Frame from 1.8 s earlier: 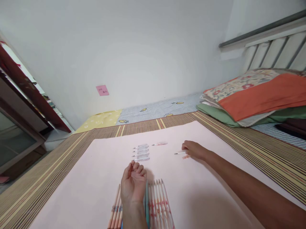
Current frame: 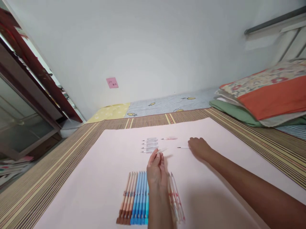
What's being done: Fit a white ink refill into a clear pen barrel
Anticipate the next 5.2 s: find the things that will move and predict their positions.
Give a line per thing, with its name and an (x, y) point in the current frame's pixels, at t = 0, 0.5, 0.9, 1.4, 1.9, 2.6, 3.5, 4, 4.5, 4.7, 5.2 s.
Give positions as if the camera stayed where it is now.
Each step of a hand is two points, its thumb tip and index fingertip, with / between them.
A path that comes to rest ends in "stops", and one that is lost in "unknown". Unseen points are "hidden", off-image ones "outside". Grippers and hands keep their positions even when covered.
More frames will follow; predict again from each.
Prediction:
white ink refill: (184, 148) (179, 137) (193, 141) (192, 144) (189, 146) (183, 150) (171, 147) (178, 148) (179, 148) (180, 148) (186, 151)
translucent pen grip section: (161, 151) (161, 149) (164, 150) (167, 150) (168, 151) (168, 153) (164, 152) (170, 152) (169, 152) (170, 152) (172, 153)
clear pen barrel with pink pattern: (196, 151) (196, 151) (196, 151) (196, 151) (196, 151) (196, 151) (196, 151) (197, 155) (201, 146) (201, 148) (202, 151)
left hand: (159, 154)/(156, 150) (158, 154)/(159, 151) (161, 153)/(162, 150) (164, 154)/(164, 149) (169, 153)/(165, 149) (171, 152)/(168, 151) (163, 154)/(165, 151) (167, 154)/(167, 152) (166, 153)/(166, 152) (167, 153)/(167, 152) (171, 151)/(169, 155)
right hand: (194, 146)/(191, 149) (186, 139)/(186, 141) (206, 140)/(201, 141) (204, 139)/(199, 142) (200, 141)/(194, 144) (196, 144)/(189, 146) (210, 141)/(203, 136) (200, 155)/(196, 156) (197, 146)/(195, 145) (197, 148)/(195, 146) (198, 152)/(194, 149)

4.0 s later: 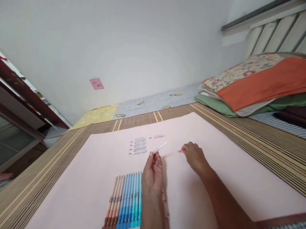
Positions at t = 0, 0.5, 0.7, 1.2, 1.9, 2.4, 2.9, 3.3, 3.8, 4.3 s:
clear pen barrel with pink pattern: (184, 151) (182, 143) (183, 144) (183, 148) (179, 152) stops
left hand: (153, 154)/(152, 152) (152, 153)/(151, 153) (152, 153)/(152, 152) (154, 151)/(154, 155) (159, 155)/(156, 148) (158, 155)/(155, 147) (156, 154)/(155, 147) (158, 157)/(155, 147) stops
right hand: (185, 150)/(183, 152) (178, 144)/(177, 142) (178, 146)/(177, 143) (179, 149)/(176, 147) (174, 154)/(172, 154) (174, 153)/(172, 153) (174, 151)/(173, 155) stops

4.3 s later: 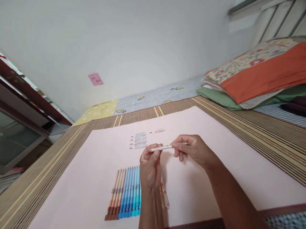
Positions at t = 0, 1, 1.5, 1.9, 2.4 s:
translucent pen grip section: (156, 149) (150, 146) (151, 146) (151, 146) (159, 146)
clear pen barrel with pink pattern: (175, 146) (168, 144) (171, 146) (170, 153) (166, 166)
left hand: (159, 150)/(156, 146) (152, 146)/(152, 145) (152, 146)/(154, 145) (154, 147)/(155, 149) (162, 149)/(159, 154)
right hand: (171, 144)/(173, 150) (178, 140)/(167, 142) (184, 142)/(167, 144) (182, 155)/(168, 151) (161, 162)/(167, 162)

